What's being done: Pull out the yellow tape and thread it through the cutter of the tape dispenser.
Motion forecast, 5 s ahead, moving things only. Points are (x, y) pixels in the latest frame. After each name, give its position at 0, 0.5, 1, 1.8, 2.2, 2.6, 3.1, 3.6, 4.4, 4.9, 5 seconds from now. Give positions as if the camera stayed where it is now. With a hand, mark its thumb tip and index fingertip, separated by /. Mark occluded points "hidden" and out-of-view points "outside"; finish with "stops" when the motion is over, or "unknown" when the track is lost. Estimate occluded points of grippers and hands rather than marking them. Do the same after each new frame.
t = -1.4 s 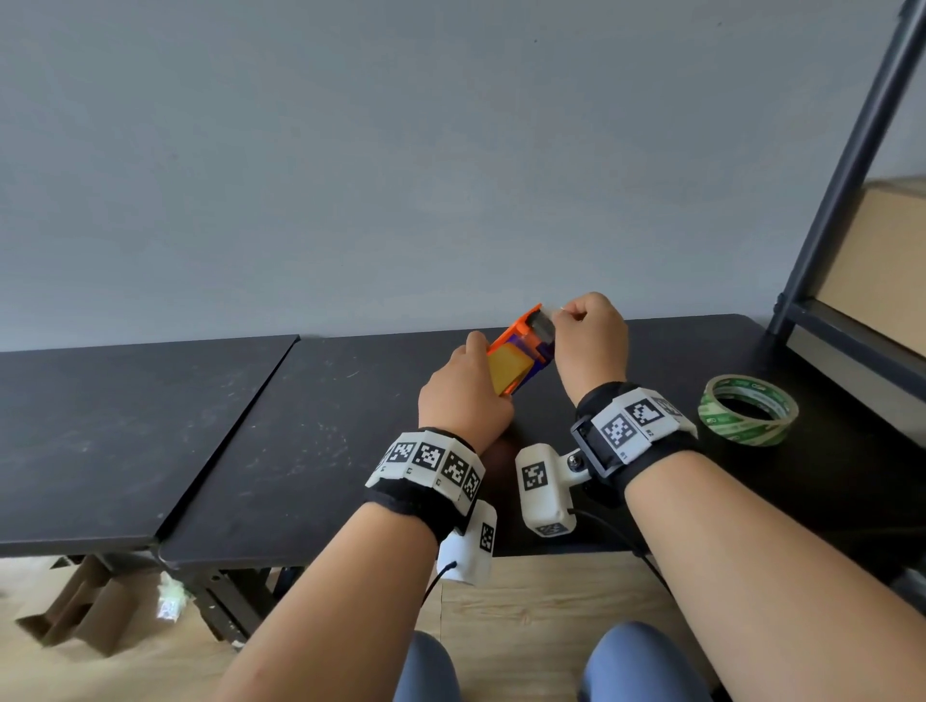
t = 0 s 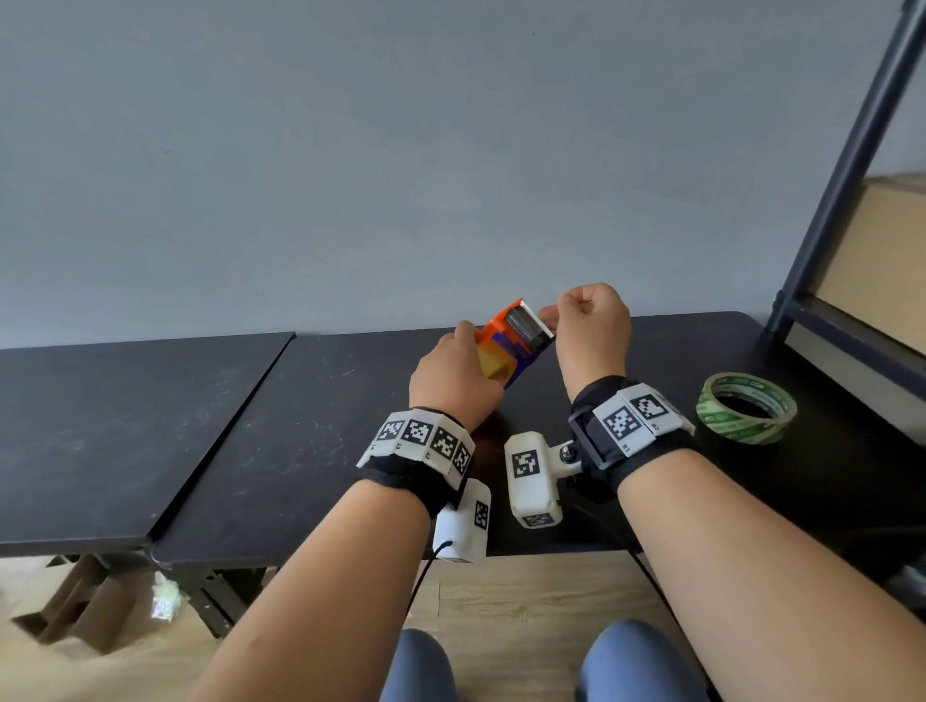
orange and blue tape dispenser with yellow tape: (508, 344) (493, 358) (487, 362) (485, 370) (498, 367) (506, 362) (521, 361) (499, 362) (485, 362) stops
left hand: (502, 372)/(480, 338) (497, 374)/(475, 335) (494, 390)/(468, 338) (480, 386)/(469, 334) (492, 369)/(493, 339) (476, 353)/(489, 304) (497, 350)/(501, 312) (456, 293)/(463, 306) (432, 284)/(440, 290) (452, 314)/(460, 304) (450, 314)/(457, 305)
right hand: (573, 299)/(565, 295) (539, 317)/(537, 312) (533, 315)/(528, 329) (562, 344)/(539, 324) (519, 375)/(504, 380) (543, 396)/(519, 376) (543, 390)/(529, 372) (502, 374)/(506, 365) (478, 350)/(492, 376) stops

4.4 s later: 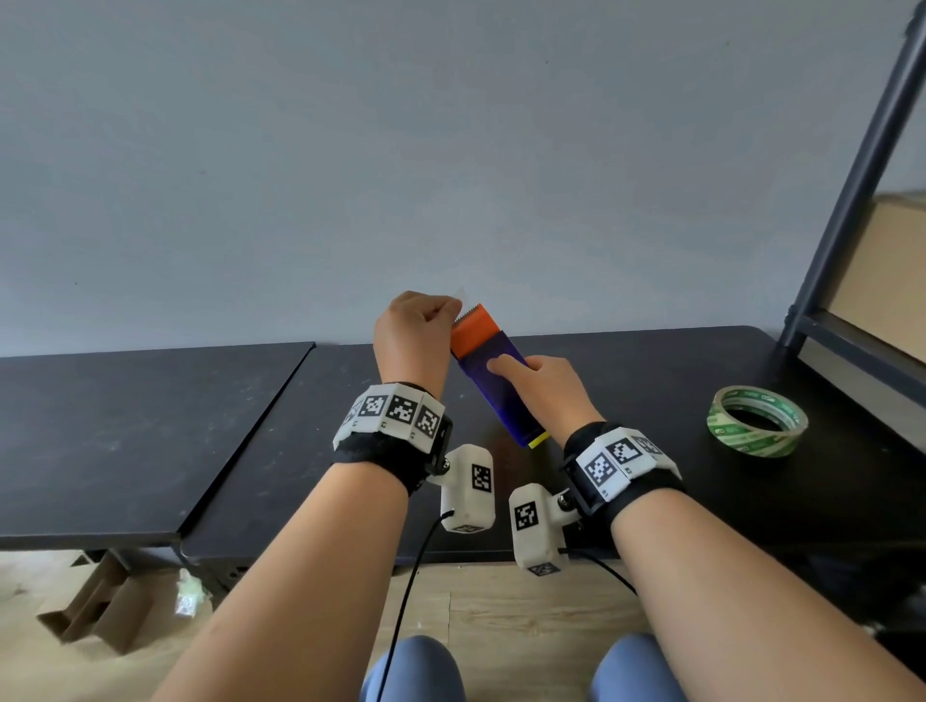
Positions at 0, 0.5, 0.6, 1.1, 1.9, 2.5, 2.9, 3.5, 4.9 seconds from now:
orange and blue tape dispenser with yellow tape: (498, 372) (501, 374) (503, 375) (503, 374) (514, 371) (505, 370) (512, 372) (512, 378) (533, 381)
green and white tape roll: (757, 421) (757, 421) (757, 421) (757, 421) (757, 421) (757, 421) (757, 421) (757, 421) (662, 381)
left hand: (448, 297)/(455, 303) (466, 326)/(474, 317) (465, 326)/(472, 317) (464, 336)/(470, 325) (481, 332)/(486, 329) (442, 361)/(464, 330) (461, 393)/(480, 380) (457, 407)/(471, 397) (534, 395)/(537, 358)
right hand: (491, 361)/(504, 386) (492, 355)/(507, 384) (492, 355)/(505, 386) (492, 356)/(504, 389) (504, 352)/(522, 387) (499, 380)/(502, 374) (523, 391)/(527, 383) (530, 397)/(524, 368) (631, 410)/(619, 380)

